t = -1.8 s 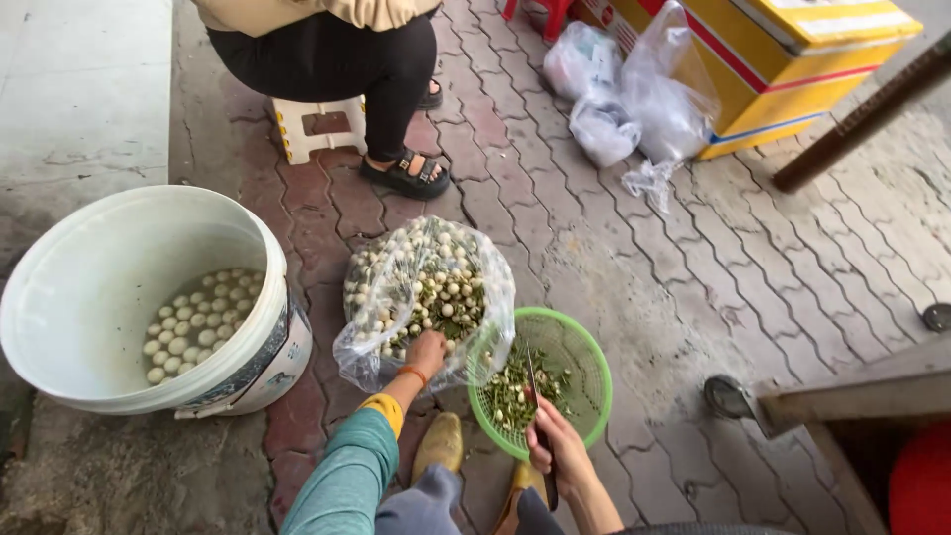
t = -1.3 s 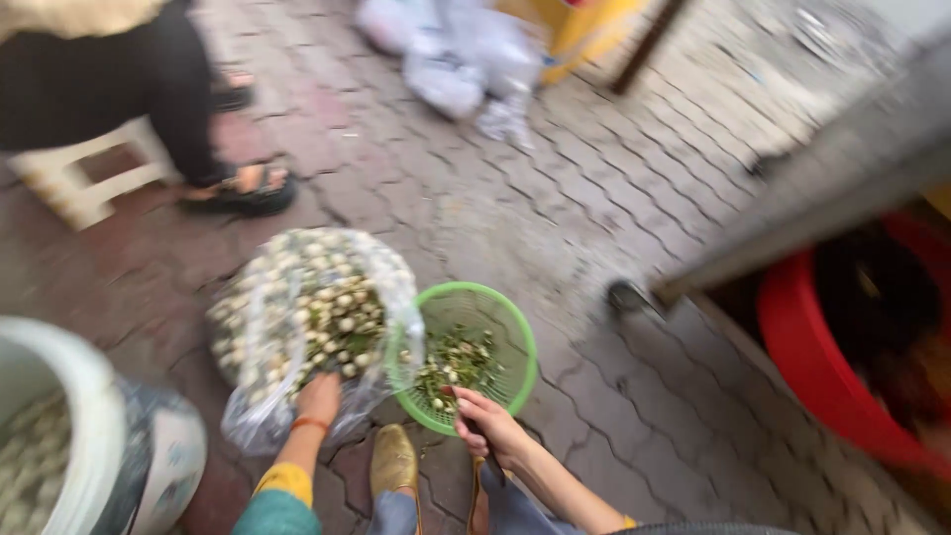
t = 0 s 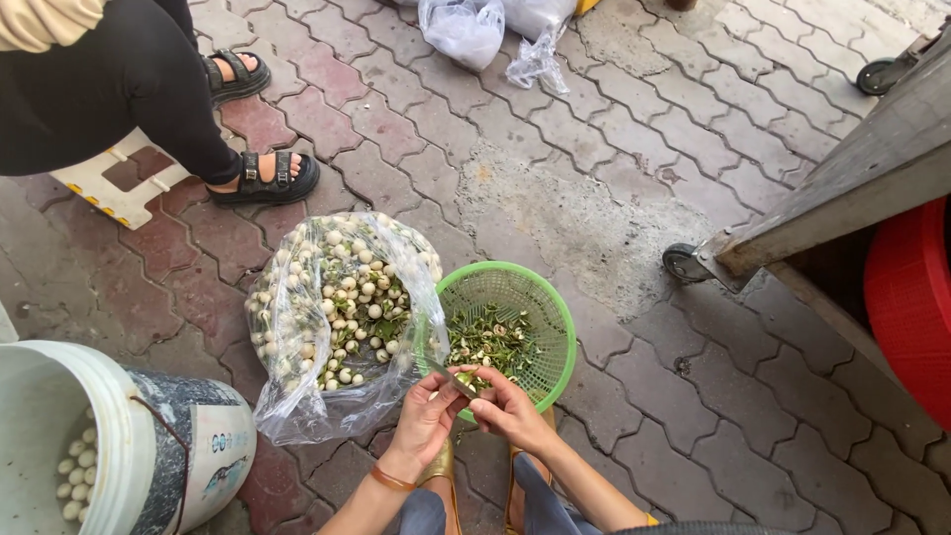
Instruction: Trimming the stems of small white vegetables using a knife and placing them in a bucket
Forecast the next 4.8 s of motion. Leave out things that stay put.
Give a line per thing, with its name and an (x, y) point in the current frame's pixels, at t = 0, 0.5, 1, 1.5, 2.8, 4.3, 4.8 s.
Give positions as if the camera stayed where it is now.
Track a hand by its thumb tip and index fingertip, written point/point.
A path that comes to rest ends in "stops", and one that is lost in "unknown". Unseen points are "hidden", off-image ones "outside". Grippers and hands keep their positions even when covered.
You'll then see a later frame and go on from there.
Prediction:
small dark knife: (467, 391) (478, 409) (502, 419) (484, 392) (488, 375) (461, 411) (494, 401)
small round white eggplant: hidden hidden hidden hidden hidden (449, 419) (459, 399)
left hand: (457, 386)/(459, 377) (467, 392)/(477, 381) (461, 376)/(467, 361) (469, 384)/(465, 361) (385, 350)/(382, 355) (460, 417)/(462, 420) (472, 412)/(464, 395)
right hand: (470, 403)/(459, 371) (483, 402)/(478, 387) (486, 396)/(483, 353) (492, 393)/(476, 365) (491, 380)/(475, 363) (471, 427)/(459, 406) (496, 407)/(473, 387)

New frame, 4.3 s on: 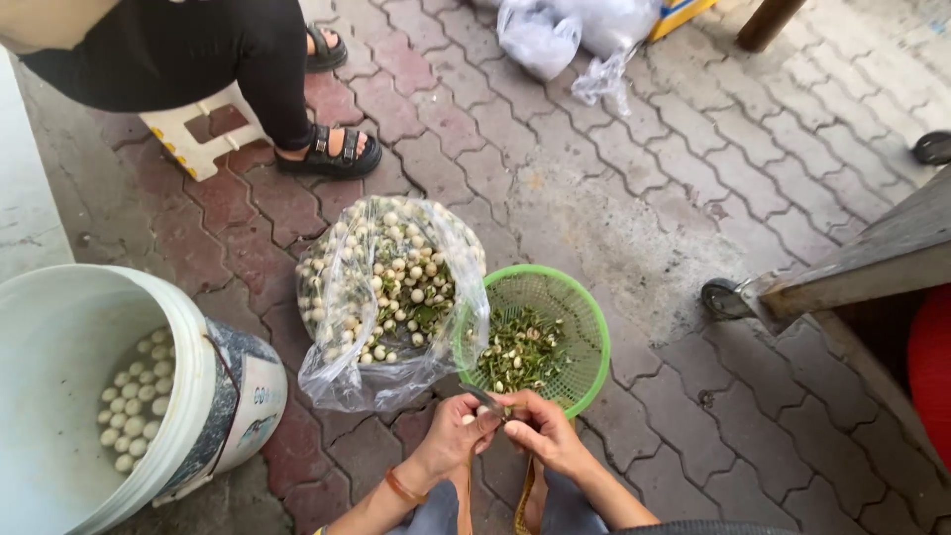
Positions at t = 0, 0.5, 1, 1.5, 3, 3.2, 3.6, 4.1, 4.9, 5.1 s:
small dark knife: (498, 407) (529, 403) (533, 390) (532, 407) (535, 403) (522, 399) (508, 413) (512, 410) (537, 408) (535, 410)
small round white eggplant: (484, 413) (497, 395) (509, 387) (510, 386) (519, 389) (509, 397) (487, 402) (488, 400) hidden hidden
left hand: (497, 412)/(496, 416) (510, 409)/(502, 392) (517, 400)/(515, 373) (504, 387)/(519, 378) (512, 391)/(512, 381) (500, 397)/(503, 387) (476, 400)/(481, 390) (476, 398)/(486, 385) (408, 351)/(412, 346) (389, 348)/(392, 346)
right hand: (507, 424)/(495, 402) (532, 408)/(508, 386) (540, 395)/(521, 379) (536, 411)/(518, 378) (541, 412)/(525, 377) (530, 408)/(511, 381) (511, 416)/(492, 389) (515, 416)/(494, 392) (535, 413)/(518, 384) (530, 416)/(508, 392)

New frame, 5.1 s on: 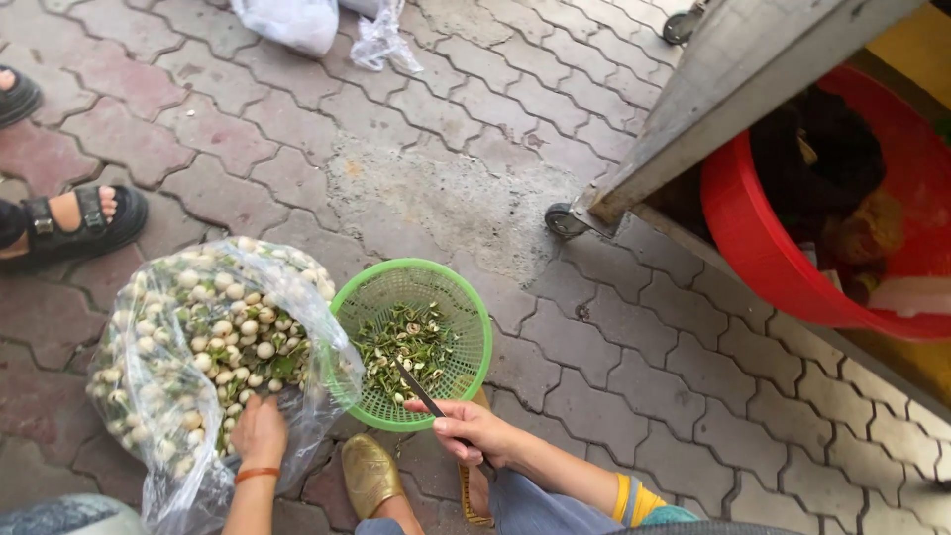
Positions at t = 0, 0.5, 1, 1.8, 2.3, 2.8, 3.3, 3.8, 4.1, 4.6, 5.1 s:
small dark knife: (438, 413) (428, 409) (448, 446) (414, 422) (393, 412) (395, 420) (403, 415) (401, 420) (437, 397) (453, 413) (450, 426)
small round white eggplant: hidden (279, 403) (256, 399) (385, 418) (377, 424) (376, 425) (388, 420) (395, 425) (419, 397) (408, 405) (372, 404)
left hand: (272, 409)/(276, 403) (281, 404)/(271, 402) (257, 399)/(248, 396) (393, 410)/(396, 398) (395, 410)/(396, 407) (378, 424)/(377, 416) (385, 421)/(386, 416) (399, 423)/(392, 422) (416, 403)/(414, 391) (399, 411)/(407, 390) (351, 402)/(385, 401)
right hand: (434, 424)/(407, 406) (412, 429)/(416, 440) (414, 418)/(398, 389) (419, 429)/(400, 395) (411, 428)/(391, 402) (406, 433)/(378, 400) (412, 429)/(391, 395) (416, 431)/(395, 405) (443, 392)/(430, 380) (447, 419)/(421, 392) (431, 412)/(416, 364)

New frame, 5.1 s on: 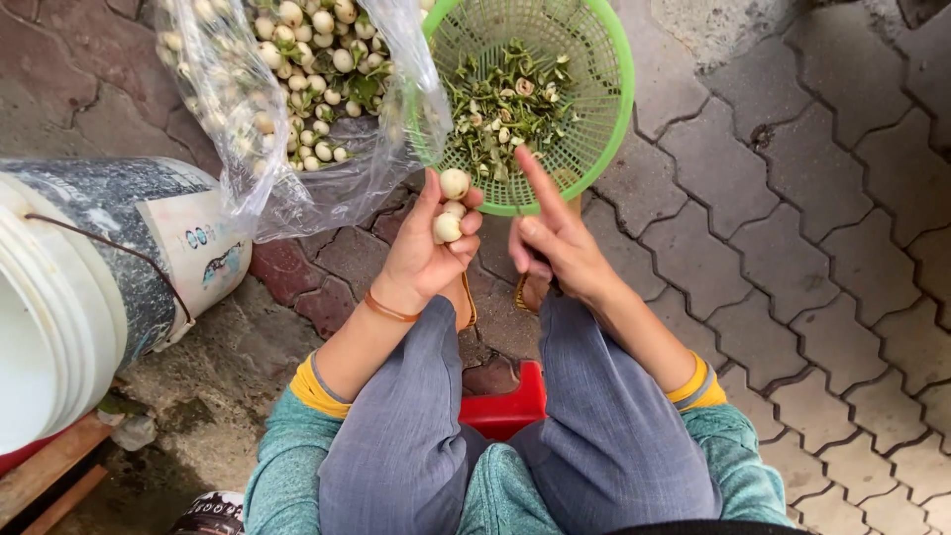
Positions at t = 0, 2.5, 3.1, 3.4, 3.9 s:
small dark knife: (538, 245) hidden (521, 285) (488, 222) (521, 259)
left hand: (431, 173)/(470, 183) (543, 104)/(553, 76) (456, 186)/(456, 153) (462, 200)/(460, 155) (462, 263)/(460, 205)

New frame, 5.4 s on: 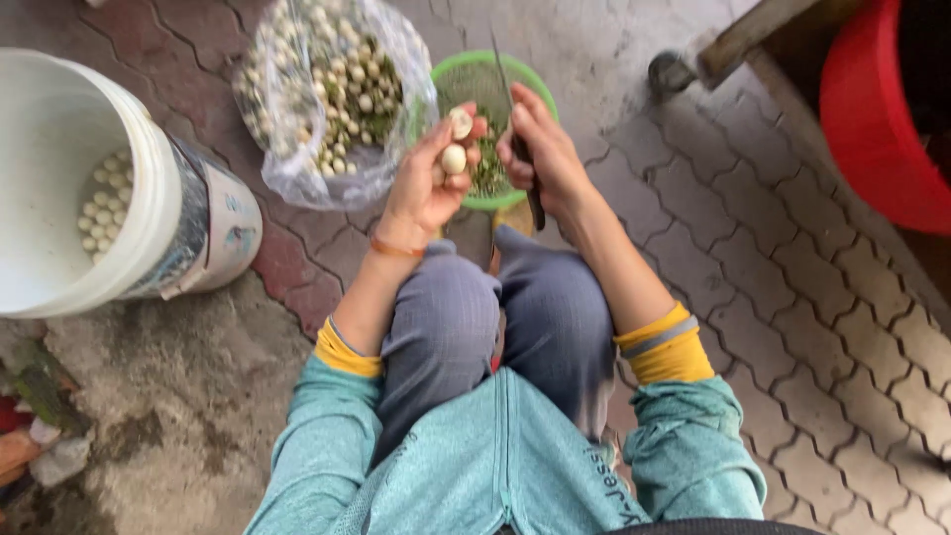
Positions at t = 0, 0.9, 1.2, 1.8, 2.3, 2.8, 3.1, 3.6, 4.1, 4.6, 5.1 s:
small dark knife: (516, 131) (509, 198) (504, 199) (465, 198) (460, 179) (454, 159) (467, 159) (472, 165) (484, 171) (490, 178) (479, 189)
small round white eggplant: hidden hidden hidden hidden (426, 165) (447, 157) (457, 145) (474, 163) (462, 164) hidden hidden
left hand: (449, 125)/(471, 109) (354, 138)/(349, 114) (361, 197)/(361, 192) (353, 177)/(349, 175) (418, 166)/(420, 158) (443, 167)/(442, 158) (462, 148)/(459, 139) (473, 167)/(470, 158) (458, 163)/(462, 157) (368, 161)/(369, 151) (384, 145)/(381, 131)
right hand: (517, 110)/(510, 87) (484, 161)/(476, 132) (480, 174)/(470, 152) (449, 177)/(442, 159) (455, 164)/(440, 143) (461, 168)/(449, 127) (473, 173)/(464, 136) (478, 175)/(479, 166) (486, 179)/(471, 158) (490, 174)/(480, 165) (474, 181)/(466, 164)

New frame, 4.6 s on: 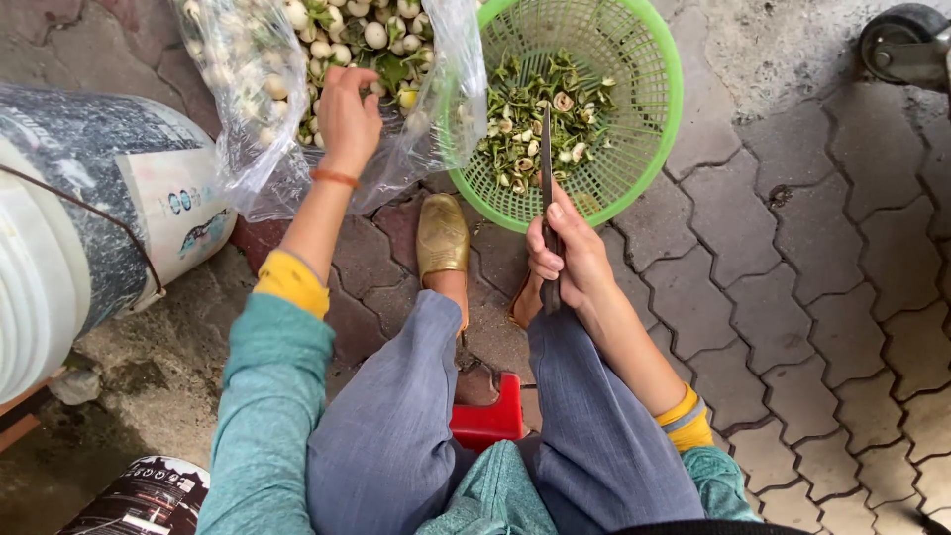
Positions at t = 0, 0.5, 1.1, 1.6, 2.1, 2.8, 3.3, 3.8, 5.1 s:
small dark knife: (547, 208) (527, 236) (519, 222) (540, 221) (550, 207) (542, 238) (537, 249) (522, 234) (594, 257)
small round white eggplant: hidden (392, 104) (507, 211) (513, 202) (454, 171) hidden hidden hidden hidden
small round yellow eggplant: (407, 98) (407, 98) (407, 98) (407, 98) (407, 98) (390, 117) (520, 202) (525, 224) (576, 38)
left hand: (375, 98)/(376, 81) (393, 110)/(391, 80) (502, 221)/(504, 197) (504, 202)/(518, 191) (449, 172)/(456, 147) (402, 115)/(389, 105) (513, 200)/(509, 183) (501, 225)/(515, 202) (559, 232)/(562, 209)
right hand: (548, 210)/(537, 174) (521, 228)/(516, 179) (512, 246)/(518, 199) (544, 240)/(529, 192) (551, 219)/(555, 164) (531, 210)/(529, 163) (533, 232)/(527, 170) (526, 250)/(516, 205) (628, 284)/(541, 217)

